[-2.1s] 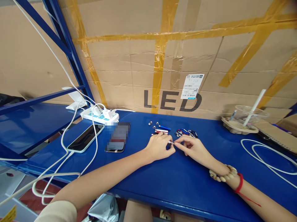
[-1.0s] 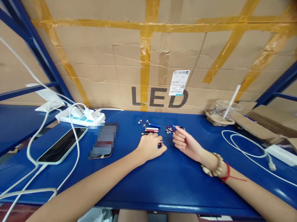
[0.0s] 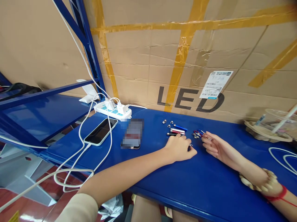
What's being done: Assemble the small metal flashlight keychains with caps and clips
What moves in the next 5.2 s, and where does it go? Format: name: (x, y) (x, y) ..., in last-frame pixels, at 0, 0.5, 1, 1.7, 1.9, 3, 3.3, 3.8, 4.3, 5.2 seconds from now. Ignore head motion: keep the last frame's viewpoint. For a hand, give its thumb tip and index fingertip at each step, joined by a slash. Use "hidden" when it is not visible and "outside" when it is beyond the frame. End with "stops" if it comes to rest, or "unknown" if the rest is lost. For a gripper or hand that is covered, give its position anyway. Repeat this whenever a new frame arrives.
right hand: (204, 132)/(209, 140) (193, 144)/(191, 143) (195, 141)/(194, 143) (210, 140)/(221, 155) (209, 143)/(223, 158) (207, 142)/(214, 151) (206, 145)/(208, 148) (204, 147)/(205, 148) (203, 142)/(200, 149) (199, 152)/(192, 146)

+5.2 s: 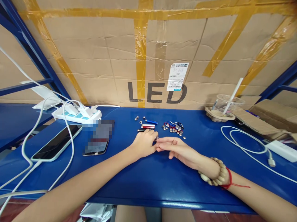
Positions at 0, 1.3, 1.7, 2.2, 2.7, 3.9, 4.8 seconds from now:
right hand: (160, 145)/(155, 141) (158, 149)/(154, 141) (160, 149)/(155, 142) (167, 143)/(160, 140) (160, 143)/(156, 136) stops

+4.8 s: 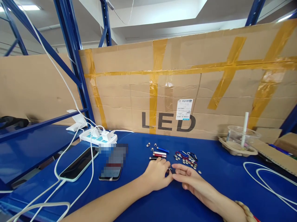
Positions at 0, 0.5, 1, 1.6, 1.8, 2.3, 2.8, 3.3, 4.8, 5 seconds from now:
small red metal flashlight with silver cap: (168, 171) (168, 171) (170, 167) (171, 167) (172, 167) (171, 167) (171, 167) stops
left hand: (170, 172)/(167, 172) (170, 171)/(167, 171) (171, 169)/(171, 170) (173, 170)/(173, 169) (173, 171)/(175, 166) (173, 170)/(173, 168) (174, 172)/(174, 167) (174, 170)/(177, 169) stops
right hand: (172, 173)/(171, 166) (174, 169)/(173, 164) (174, 168)/(173, 166) (176, 169)/(174, 165) (177, 166)/(174, 162) (175, 167)/(173, 164) (175, 168)/(173, 166) (176, 168)/(175, 165) (178, 170)/(176, 171) (178, 170)/(176, 173)

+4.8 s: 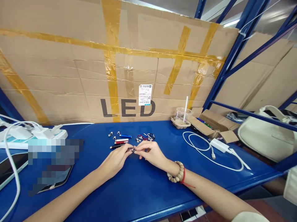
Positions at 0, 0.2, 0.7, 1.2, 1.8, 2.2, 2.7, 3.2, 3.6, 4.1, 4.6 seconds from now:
left hand: (131, 150)/(134, 151) (131, 152)/(134, 153) (132, 151)/(135, 152) (132, 150)/(135, 148) (132, 153)/(129, 157) (132, 153)/(132, 155) (132, 150)/(135, 149) (131, 150)/(135, 152) (131, 151)/(130, 155) (133, 152)/(134, 152) (134, 152)/(135, 149)

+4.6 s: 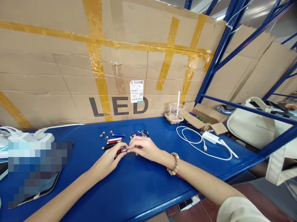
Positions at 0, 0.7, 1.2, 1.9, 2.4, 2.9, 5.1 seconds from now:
small red metal flashlight with silver cap: (121, 150) (124, 149) (117, 147) (113, 147) (113, 147) (113, 146) (112, 148)
left hand: (126, 151)/(128, 149) (125, 149)/(129, 149) (120, 146)/(122, 144) (115, 148)/(114, 146) stops
right hand: (128, 151)/(128, 152) (130, 149)/(126, 145) (132, 144)/(130, 138) (134, 144)/(137, 132) (133, 143)/(134, 138) (132, 137)/(138, 153) (104, 186)/outside

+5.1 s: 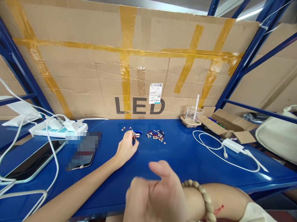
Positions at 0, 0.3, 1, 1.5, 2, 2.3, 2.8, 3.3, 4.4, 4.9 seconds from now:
small red metal flashlight with silver cap: (134, 140) (133, 140) (139, 145) (139, 145) (139, 144) (139, 144) (138, 142) stops
red carabiner clip: hidden hidden (153, 135) (153, 135) (153, 135) (153, 135) (149, 135) (147, 136) (145, 144) (146, 140)
left hand: (135, 139)/(135, 138) (135, 139)/(135, 139) (139, 144)/(140, 147) (139, 144)/(140, 146) (139, 144)/(139, 146) (140, 144)/(140, 147) (138, 142)/(139, 144) (138, 141)/(138, 144) (141, 140)/(139, 143) (141, 139)/(137, 143)
right hand: (147, 154)/(159, 218) (149, 130)/(152, 138) (158, 133)/(157, 131) (154, 136)/(154, 137) (152, 137)/(152, 137) (154, 137)/(153, 138) (151, 136)/(149, 136) (150, 137)/(148, 138) (143, 146)/(140, 143) (144, 145)/(142, 143)

